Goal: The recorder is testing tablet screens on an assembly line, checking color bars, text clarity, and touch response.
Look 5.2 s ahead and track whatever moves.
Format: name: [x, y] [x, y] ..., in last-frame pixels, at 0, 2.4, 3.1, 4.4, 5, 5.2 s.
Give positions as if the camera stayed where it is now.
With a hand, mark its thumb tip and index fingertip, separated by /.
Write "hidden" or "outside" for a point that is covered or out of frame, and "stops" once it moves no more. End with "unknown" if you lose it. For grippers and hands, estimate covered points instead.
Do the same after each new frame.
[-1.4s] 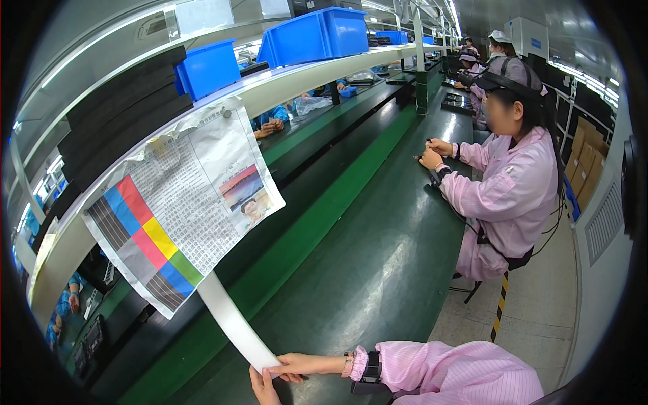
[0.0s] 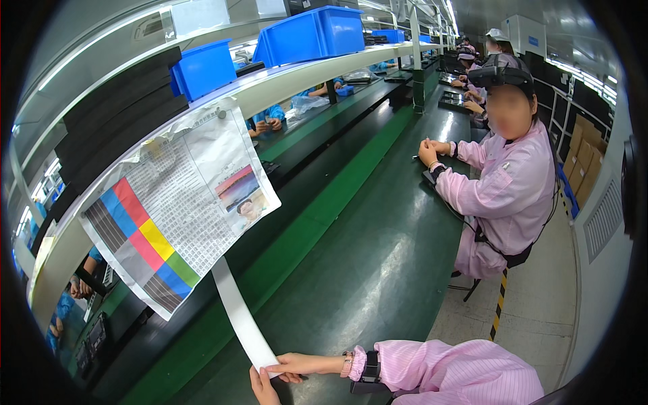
white foam strip: [237, 313] [237, 314] [236, 314] [272, 253] [231, 335] [233, 337]
left hand: [262, 370]/[260, 364] [266, 371]/[262, 364] [265, 371]/[263, 364] [264, 367]/[259, 356] [259, 371]/[255, 362] [263, 371]/[243, 362]

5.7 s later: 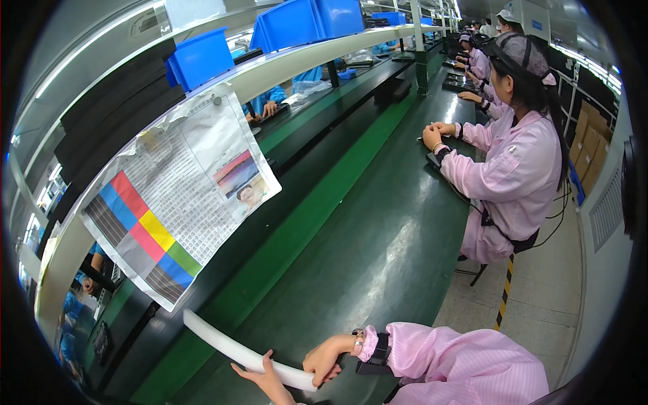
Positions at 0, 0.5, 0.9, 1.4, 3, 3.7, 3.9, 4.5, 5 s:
white foam strip: [243, 355] [237, 356] [238, 343] [231, 340] hidden hidden hidden [237, 350] [266, 348]
left hand: [264, 357]/[229, 364] [246, 366]/[247, 352] [260, 363]/[252, 352] [264, 364]/[257, 352] [262, 357]/[267, 347] [288, 310]/[296, 304] [275, 324]/[283, 319] [259, 363]/[256, 352] [263, 356]/[250, 353]
right hand: [318, 385]/[331, 378] [284, 373]/[281, 375] [288, 382]/[288, 383] [287, 374]/[281, 370] [290, 372]/[272, 356] [325, 329]/[313, 311] [311, 342]/[299, 326] [282, 378]/[274, 373] [314, 276]/[307, 279]

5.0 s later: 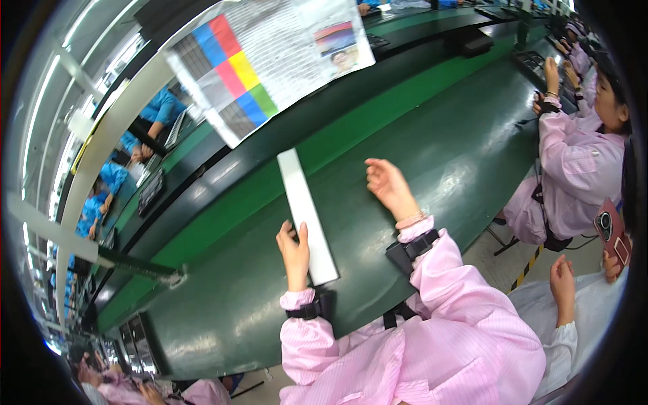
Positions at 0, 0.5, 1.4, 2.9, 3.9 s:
left hand: [300, 225]/[288, 222] [263, 229]/[268, 222] [264, 224]/[268, 219] [303, 199]/[308, 195] [274, 233]/[278, 226]
right hand: [376, 161]/[369, 162] [382, 152]/[374, 152] [378, 163]/[372, 164] [356, 176]/[350, 180] [477, 354]/[431, 352]

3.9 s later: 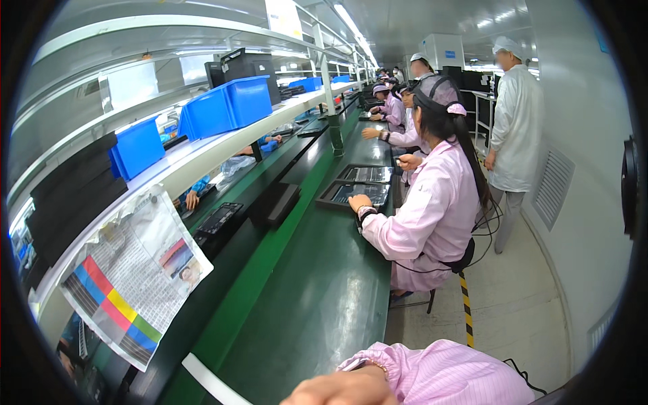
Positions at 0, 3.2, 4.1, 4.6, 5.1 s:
right hand: outside [249, 358]/[250, 366] stops

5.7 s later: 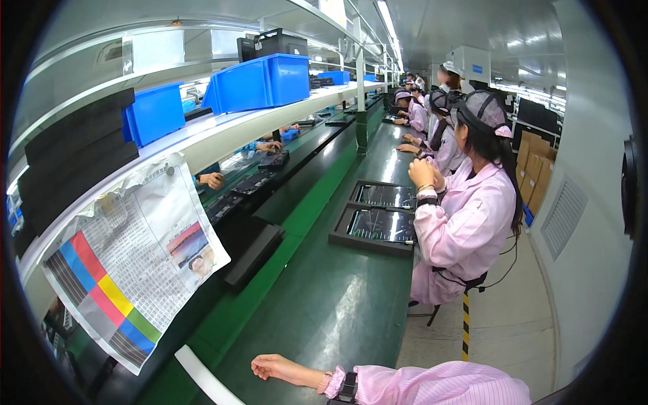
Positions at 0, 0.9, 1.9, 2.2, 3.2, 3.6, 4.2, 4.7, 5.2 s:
right hand: [255, 362]/[255, 369] [256, 362]/[256, 370] [253, 362]/[252, 370] [252, 362]/[251, 370] [261, 357]/[260, 364] [260, 361]/[261, 368] [253, 354]/[254, 361] [261, 377]/[266, 372] [253, 371]/[257, 374]

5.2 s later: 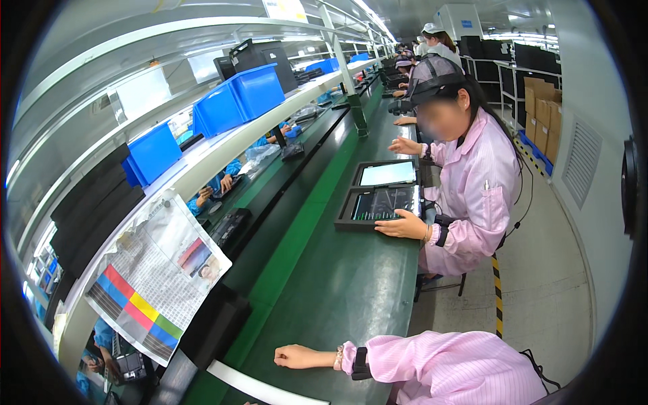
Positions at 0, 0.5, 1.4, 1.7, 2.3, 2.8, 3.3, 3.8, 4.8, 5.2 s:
left hand: outside [255, 403]/[252, 394] [268, 403]/[270, 394] [260, 402]/[265, 397] [269, 399]/[271, 393] [269, 398]/[272, 391] [274, 398]/[274, 392] [274, 401]/[274, 394] [272, 400]/[272, 394] [274, 399]/[278, 395]
right hand: [277, 361]/[282, 363] [263, 364]/[261, 371] [270, 386]/[269, 387] [268, 392]/[269, 390] [262, 393]/[274, 402] [265, 392]/[277, 400] [263, 394]/[276, 402] [263, 396]/[274, 403] [264, 393]/[277, 401] [264, 393]/[279, 401]

